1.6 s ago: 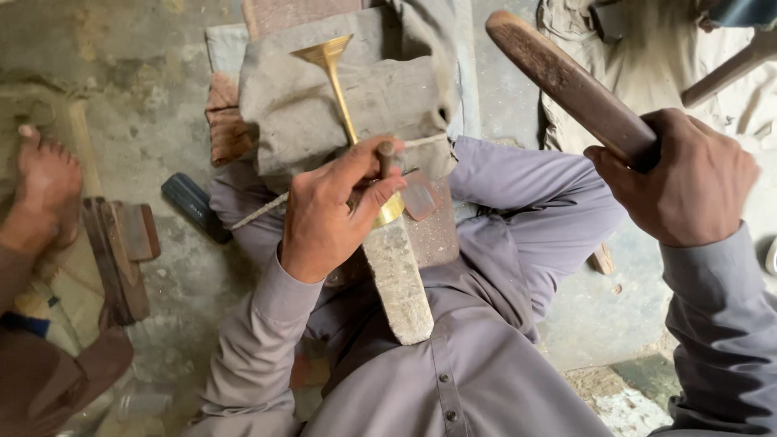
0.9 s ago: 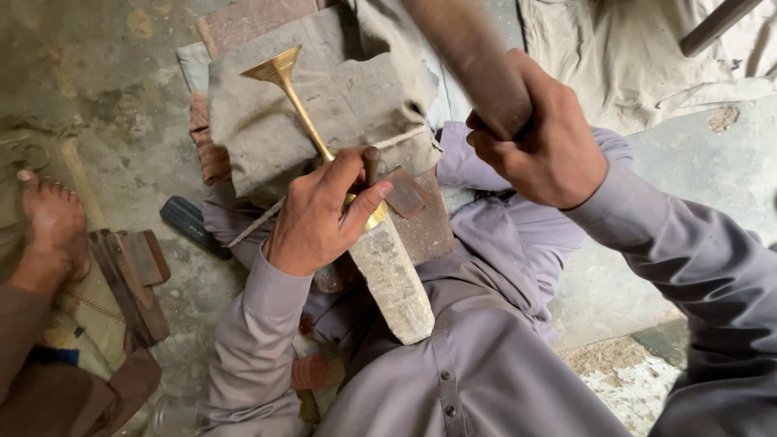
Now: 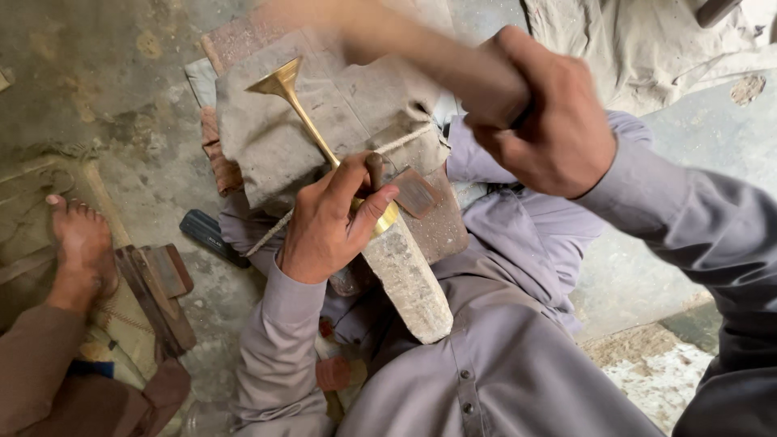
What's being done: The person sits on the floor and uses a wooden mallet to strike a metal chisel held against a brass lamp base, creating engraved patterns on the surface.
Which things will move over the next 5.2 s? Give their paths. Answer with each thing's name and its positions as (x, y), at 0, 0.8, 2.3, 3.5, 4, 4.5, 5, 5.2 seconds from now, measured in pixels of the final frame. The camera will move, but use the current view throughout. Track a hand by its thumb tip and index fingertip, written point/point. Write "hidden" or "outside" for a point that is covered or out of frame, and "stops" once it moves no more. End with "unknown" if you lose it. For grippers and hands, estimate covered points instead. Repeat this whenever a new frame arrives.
wooden mallet stick: (419, 55) (465, 60) (389, 87) (456, 128) (486, 35) (453, 86) (451, 79) (465, 99)
metal engraving chisel: (375, 172) (376, 171) (359, 185) hidden (356, 178) (352, 180) (358, 181) (370, 180)
left hand: (393, 189)/(374, 170) (393, 192)/(376, 168) (382, 193)/(362, 176) (364, 190)/(354, 178) (375, 195)/(363, 171) (371, 195)/(359, 171) (376, 197)/(359, 163) (388, 191)/(368, 180)
right hand: (471, 130)/(486, 78) (476, 143)/(477, 89) (479, 145)/(465, 90) (524, 122)/(506, 89) (494, 153)/(483, 52) (539, 73)/(468, 32) (550, 68)/(471, 31) (515, 71)/(442, 54)

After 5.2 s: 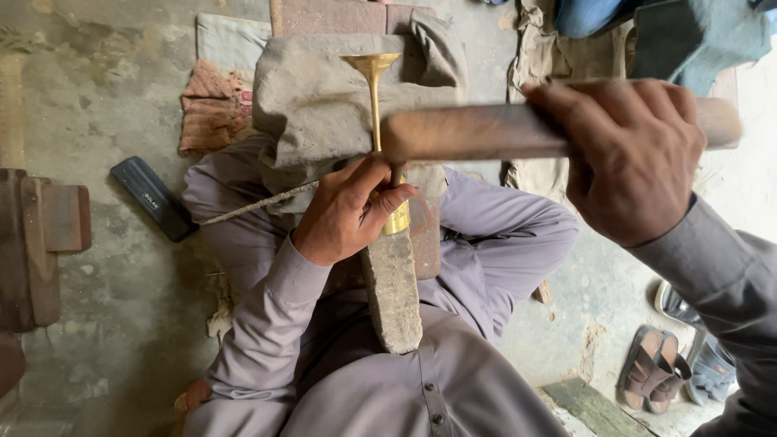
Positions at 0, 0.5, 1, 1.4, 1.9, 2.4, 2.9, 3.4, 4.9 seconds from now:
wooden mallet stick: (534, 131) (537, 99) (560, 158) (535, 111) (538, 141) (524, 143) (526, 119) (607, 83) (498, 123)
left hand: (412, 191)/(391, 177) (415, 197)/(406, 167) (418, 199)/(401, 181) (414, 198)/(409, 164) (413, 198)/(404, 168) (414, 205)/(403, 184) (410, 206)/(404, 177) (406, 207)/(401, 175) (401, 208)/(401, 173)
right hand: (570, 126)/(545, 92) (573, 142)/(569, 93) (580, 147)/(566, 112) (584, 155)/(584, 105) (584, 150)/(584, 115) (552, 130)/(556, 115) (558, 128)/(543, 87) (544, 135)/(544, 107) (526, 153)/(522, 128)

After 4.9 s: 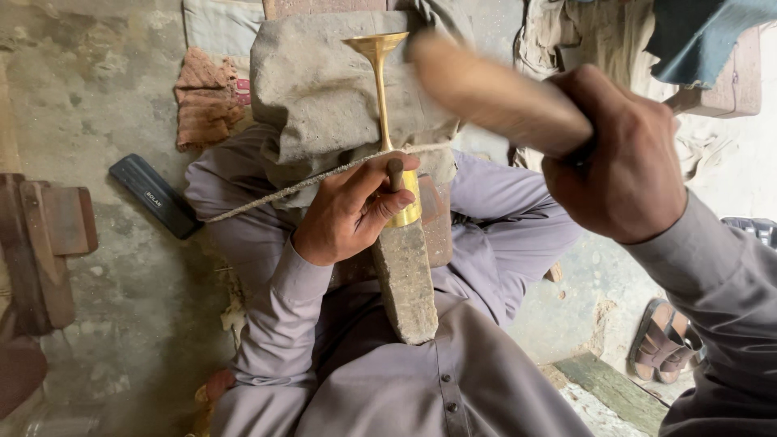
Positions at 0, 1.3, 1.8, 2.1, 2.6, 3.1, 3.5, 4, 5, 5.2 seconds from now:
wooden mallet stick: (516, 103) (548, 205) (537, 212) (547, 192) (548, 150) (506, 196) (491, 216) (523, 185) (525, 182) (524, 198)
metal engraving chisel: (396, 176) (319, 261) (440, 155) (465, 176) (450, 162) (349, 91) (357, 92) (354, 101) (409, 126) (436, 136)
left hand: (411, 199)/(410, 161) (348, 264)/(323, 243) (451, 185)/(446, 149) (460, 206)/(466, 160) (448, 189)/(447, 154) (374, 126)/(356, 95) (382, 126)/(365, 95) (380, 134)/(363, 103) (422, 165)/(404, 129) (447, 170)/(424, 135)
right hand: (546, 136)/(542, 109) (521, 231)/(531, 228) (512, 234)/(529, 228) (523, 230)/(538, 216) (534, 202)/(553, 166) (518, 188)/(525, 167) (505, 199)/(500, 178) (529, 183)/(520, 155) (503, 219)/(522, 217) (498, 235)/(515, 230)

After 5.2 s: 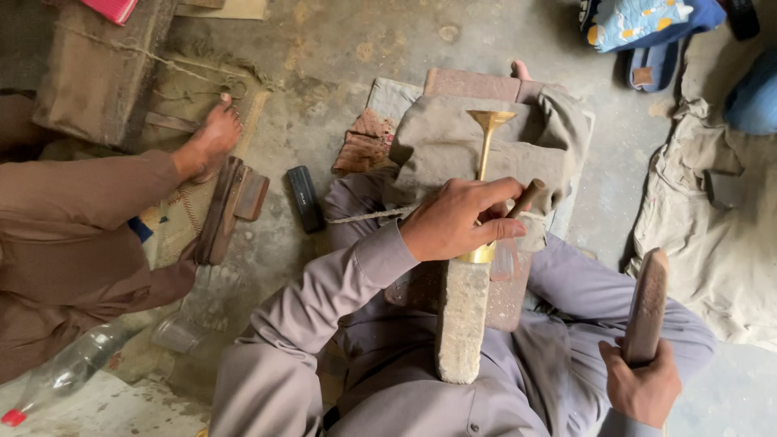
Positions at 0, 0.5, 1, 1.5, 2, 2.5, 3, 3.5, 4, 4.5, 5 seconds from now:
wooden mallet stick: (646, 313) (634, 310) (632, 289) (641, 273) (628, 277) (632, 270) (705, 249) (642, 265) (641, 254) (625, 266) (717, 236)
metal engraving chisel: (523, 203) (531, 217) (539, 236) stops
left hand: (526, 230)/(515, 201) (534, 243)/(526, 208) (531, 260)/(545, 222) (531, 259)/(544, 225) (532, 259)/(544, 222) stops
right hand: (604, 342)/(629, 347) (597, 337)/(621, 334) (608, 327)/(643, 305) (628, 311)/(662, 279) (645, 309)/(663, 277) (641, 313)/(652, 271) (643, 295)/(675, 268) (660, 300)/(671, 266) (663, 290)/(674, 259) (654, 298)/(656, 256) (650, 284)/(681, 257)

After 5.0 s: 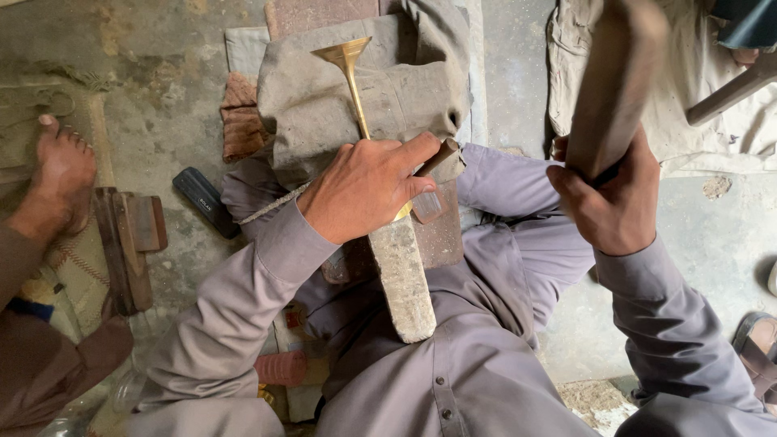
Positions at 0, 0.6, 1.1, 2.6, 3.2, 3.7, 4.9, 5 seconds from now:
wooden mallet stick: (613, 97) (634, 91) (586, 125) (534, 109) (457, 104) (393, 103) (416, 114) (449, 130)
metal engraving chisel: (436, 160) (435, 162) (433, 162) (362, 186) (357, 182) (358, 181) (358, 189) (358, 189)
left hand: (435, 189)/(433, 143) (435, 191)/(428, 149) (436, 189)/(428, 149) (388, 196)/(369, 180) (384, 191)/(369, 181) (383, 190)/(367, 186) (386, 195)/(371, 189) (386, 198)/(376, 189)
right hand: (561, 170)/(584, 131) (578, 172)/(601, 123) (573, 161)/(585, 125) (582, 159)/(581, 107) (486, 77)/(476, 51) (497, 100)/(474, 47) (481, 81)/(460, 63) (465, 83)/(450, 68)

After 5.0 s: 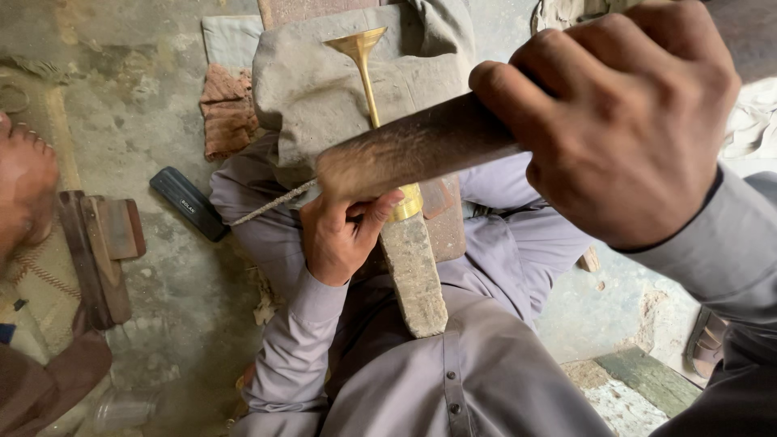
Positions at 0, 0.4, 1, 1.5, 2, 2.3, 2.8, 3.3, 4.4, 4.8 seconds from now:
wooden mallet stick: (480, 127) (397, 86) (477, 129) (431, 116) (444, 135) (515, 147) (511, 83) (487, 89) (482, 125) (470, 122)
metal engraving chisel: (365, 190) (363, 190) (371, 198) (362, 194) (365, 195) (392, 183) (441, 160) (439, 153) (431, 160) (424, 166)
left hand: (395, 198)/(381, 188) (390, 195)/(372, 191) (393, 200)/(372, 203) (393, 201)/(373, 195) (394, 200)/(379, 193) (403, 178)/(394, 165) (456, 183)/(435, 144) (452, 180)/(431, 144) (447, 180)/(419, 163) (442, 181)/(418, 159)
right hand: (497, 80)/(484, 65) (506, 93)/(498, 87) (491, 90)/(488, 86) (512, 98)/(487, 66) (504, 92)/(495, 75) (565, 127)/(603, 89) (544, 140)/(574, 105) (515, 149)/(536, 113) (535, 139)/(546, 119) (535, 142)/(550, 106)

